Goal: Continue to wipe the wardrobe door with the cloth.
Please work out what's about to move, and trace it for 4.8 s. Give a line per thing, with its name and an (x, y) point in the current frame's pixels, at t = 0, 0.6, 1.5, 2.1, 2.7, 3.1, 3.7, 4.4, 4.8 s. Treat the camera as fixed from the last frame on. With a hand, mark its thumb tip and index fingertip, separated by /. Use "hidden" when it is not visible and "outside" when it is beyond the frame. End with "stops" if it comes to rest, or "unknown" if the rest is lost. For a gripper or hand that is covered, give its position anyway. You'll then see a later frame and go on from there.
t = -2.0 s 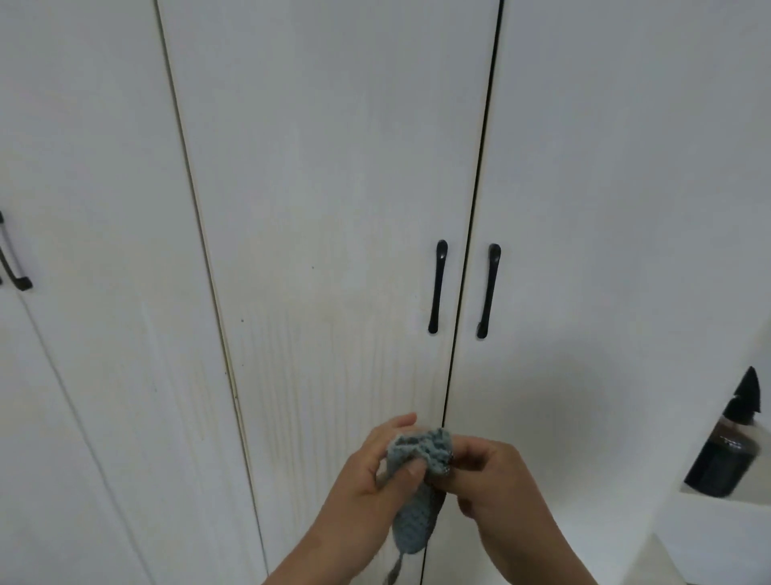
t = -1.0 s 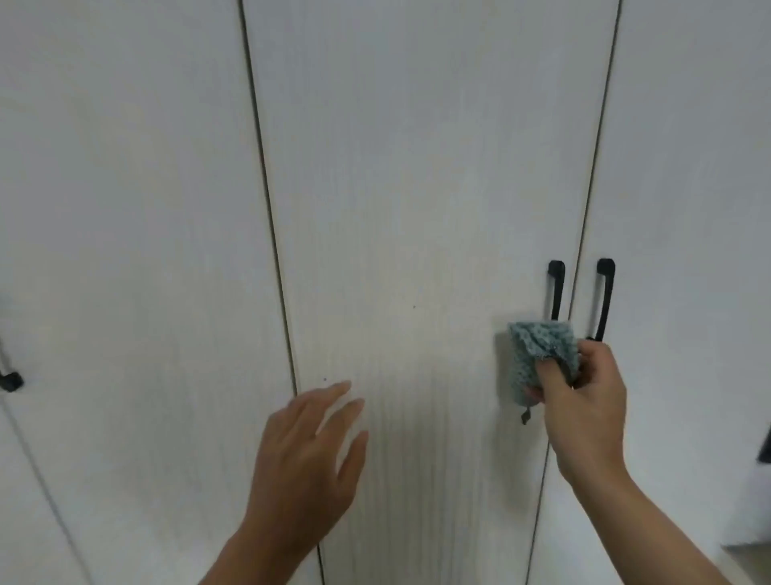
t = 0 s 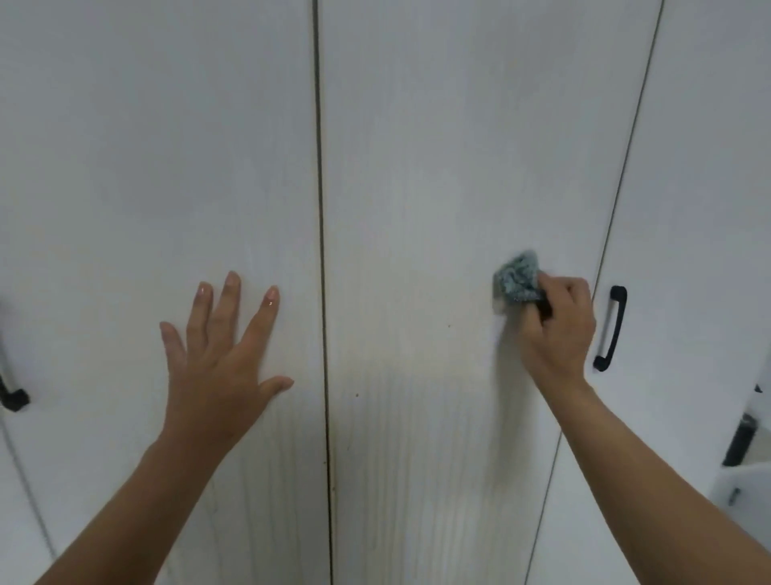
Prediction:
blue-green cleaning cloth: (520, 280) (458, 252) (335, 407) (340, 433) (350, 429) (430, 320) (434, 348) (482, 366) (501, 362)
left hand: (284, 395)/(265, 296) (285, 395)/(265, 295) (285, 393)/(263, 295) (287, 391)/(262, 294) (306, 432)/(296, 338) (307, 432)/(297, 337) (310, 434)/(299, 335) (320, 450)/(304, 355) (321, 452)/(304, 355)
right hand: (538, 302)/(532, 273) (479, 273)/(470, 250) (347, 397)/(339, 392) (358, 416)/(345, 417) (365, 412)/(352, 412) (461, 340)/(448, 307) (454, 372)/(446, 342) (497, 392)/(490, 370) (522, 388)/(515, 364)

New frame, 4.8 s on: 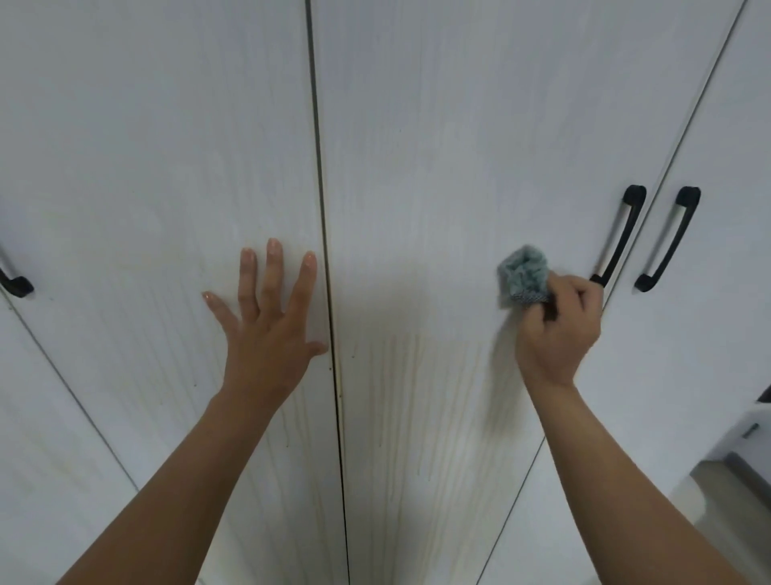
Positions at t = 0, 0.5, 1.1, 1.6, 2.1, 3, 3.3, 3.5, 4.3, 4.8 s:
blue-green cleaning cloth: (525, 276) (549, 290) (579, 303) (680, 255) (609, 303) (575, 281) (633, 321) (594, 317) (496, 367) (512, 339)
left hand: (326, 357)/(305, 258) (322, 355)/(303, 259) (317, 354)/(302, 260) (318, 356)/(304, 260) (318, 356)/(306, 260) (317, 354)/(306, 260) (316, 356)/(306, 261) (317, 354)/(306, 261) (318, 352)/(302, 260) (305, 392)/(285, 298)
right hand: (546, 305)/(542, 279) (576, 316)/(571, 286) (609, 329)/(604, 302) (670, 282)/(676, 264) (634, 323)/(623, 298) (570, 313)/(569, 304) (623, 346)/(622, 333) (598, 351)/(601, 325) (511, 386)/(509, 358) (519, 365)/(526, 332)

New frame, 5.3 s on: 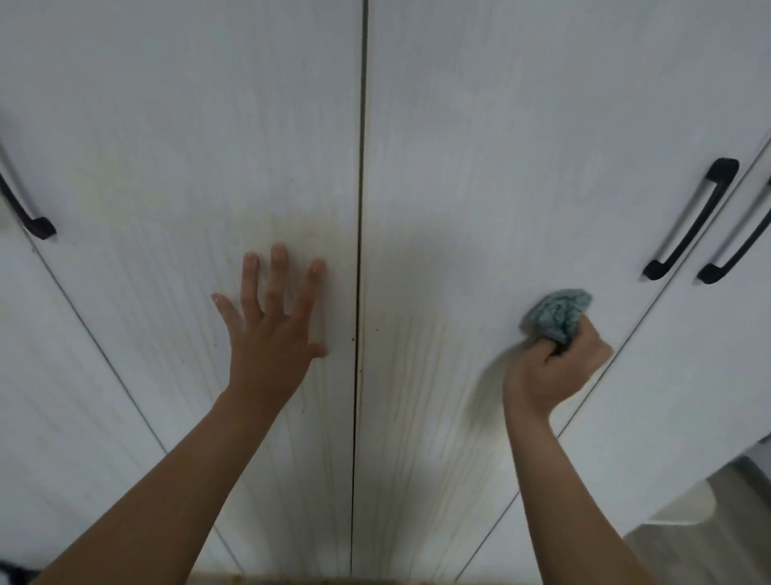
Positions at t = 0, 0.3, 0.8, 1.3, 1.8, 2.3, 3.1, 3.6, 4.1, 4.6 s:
blue-green cleaning cloth: (558, 315) (490, 352) (427, 364) (411, 359) (386, 314) (387, 299) (401, 362) (445, 313) (494, 331) (478, 413)
left hand: (324, 358)/(312, 261) (327, 357)/(312, 261) (326, 356)/(312, 261) (326, 356)/(309, 261) (326, 357)/(309, 260) (325, 353)/(309, 261) (339, 382)/(328, 302) (338, 383)/(328, 304) (347, 401)/(334, 327) (342, 401)/(335, 331)
right hand: (558, 343)/(569, 314) (512, 376)/(507, 349) (453, 373)/(439, 350) (436, 367)/(422, 345) (411, 318)/(396, 298) (416, 298)/(397, 282) (409, 359)/(401, 350) (474, 317)/(458, 305) (527, 349)/(510, 323) (501, 421)/(487, 411)

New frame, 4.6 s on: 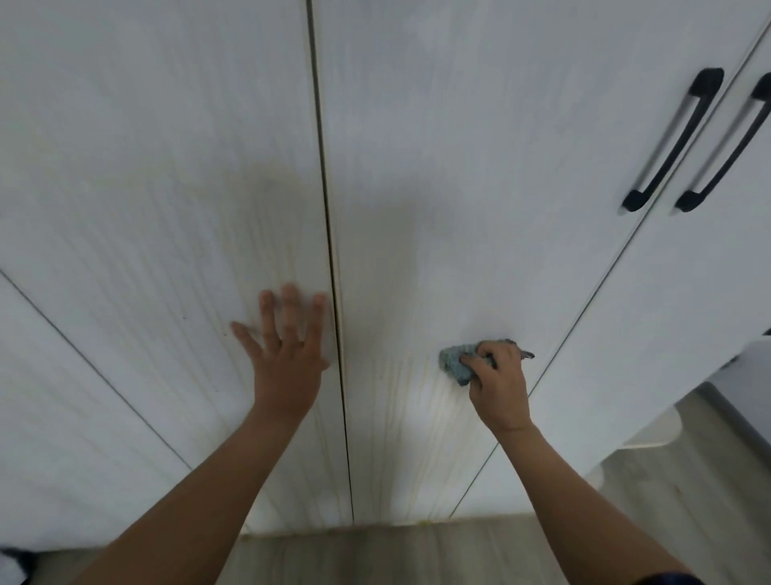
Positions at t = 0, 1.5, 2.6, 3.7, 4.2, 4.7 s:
blue-green cleaning cloth: (463, 362) (543, 324) (501, 407) (528, 345) (497, 356) (454, 373)
left hand: (326, 362)/(311, 291) (325, 369)/(311, 289) (316, 407)/(308, 346) (335, 416)/(314, 352) (347, 415)/(319, 358) (347, 421)/(318, 369)
right hand: (485, 368)/(471, 359) (572, 333)/(560, 312) (514, 426)/(507, 405) (538, 363)/(537, 343) (509, 372)/(505, 352) (471, 386)/(465, 366)

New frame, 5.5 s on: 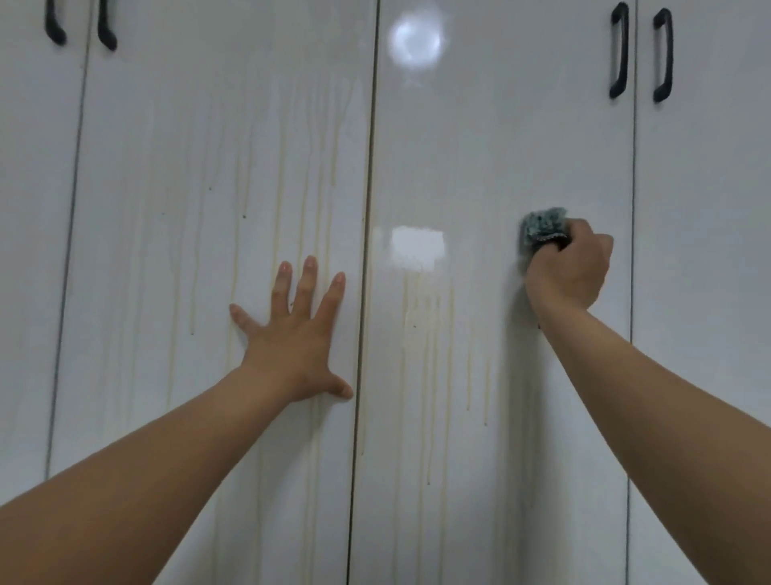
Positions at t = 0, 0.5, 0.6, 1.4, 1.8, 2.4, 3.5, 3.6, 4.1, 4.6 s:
blue-green cleaning cloth: (545, 229) (538, 220) (513, 232) (421, 320) (410, 233) (390, 259) (390, 448) (388, 351) (422, 412) (422, 387)
left hand: (360, 396)/(335, 270) (359, 397)/(335, 271) (359, 396)/(335, 271) (356, 395)/(333, 271) (356, 396)/(333, 272) (356, 399)/(335, 273) (359, 405)/(335, 282) (345, 466)/(326, 326) (341, 487)/(325, 342) (341, 490)/(325, 343)
right hand: (570, 245)/(564, 225) (558, 244)/(549, 225) (526, 255)/(519, 235) (448, 320)/(428, 304) (432, 244)/(421, 229) (413, 253)/(406, 245) (407, 429)/(388, 428) (398, 347)/(396, 325) (447, 398)/(428, 394) (441, 382)/(427, 377)

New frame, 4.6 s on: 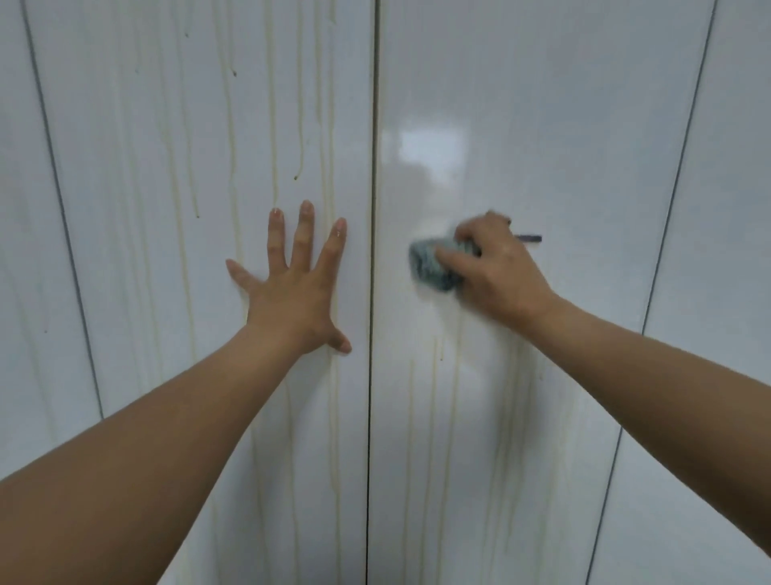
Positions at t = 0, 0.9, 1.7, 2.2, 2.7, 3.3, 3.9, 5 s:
blue-green cleaning cloth: (437, 263) (490, 134) (487, 222) (565, 141) (541, 254) (564, 300) (597, 347) (620, 354)
right hand: (458, 258)/(443, 253) (520, 132)/(507, 115) (518, 224)/(502, 215) (603, 159)/(582, 135) (563, 241)/(556, 230) (584, 308)/(581, 305) (630, 363)/(610, 338) (618, 381)/(629, 347)

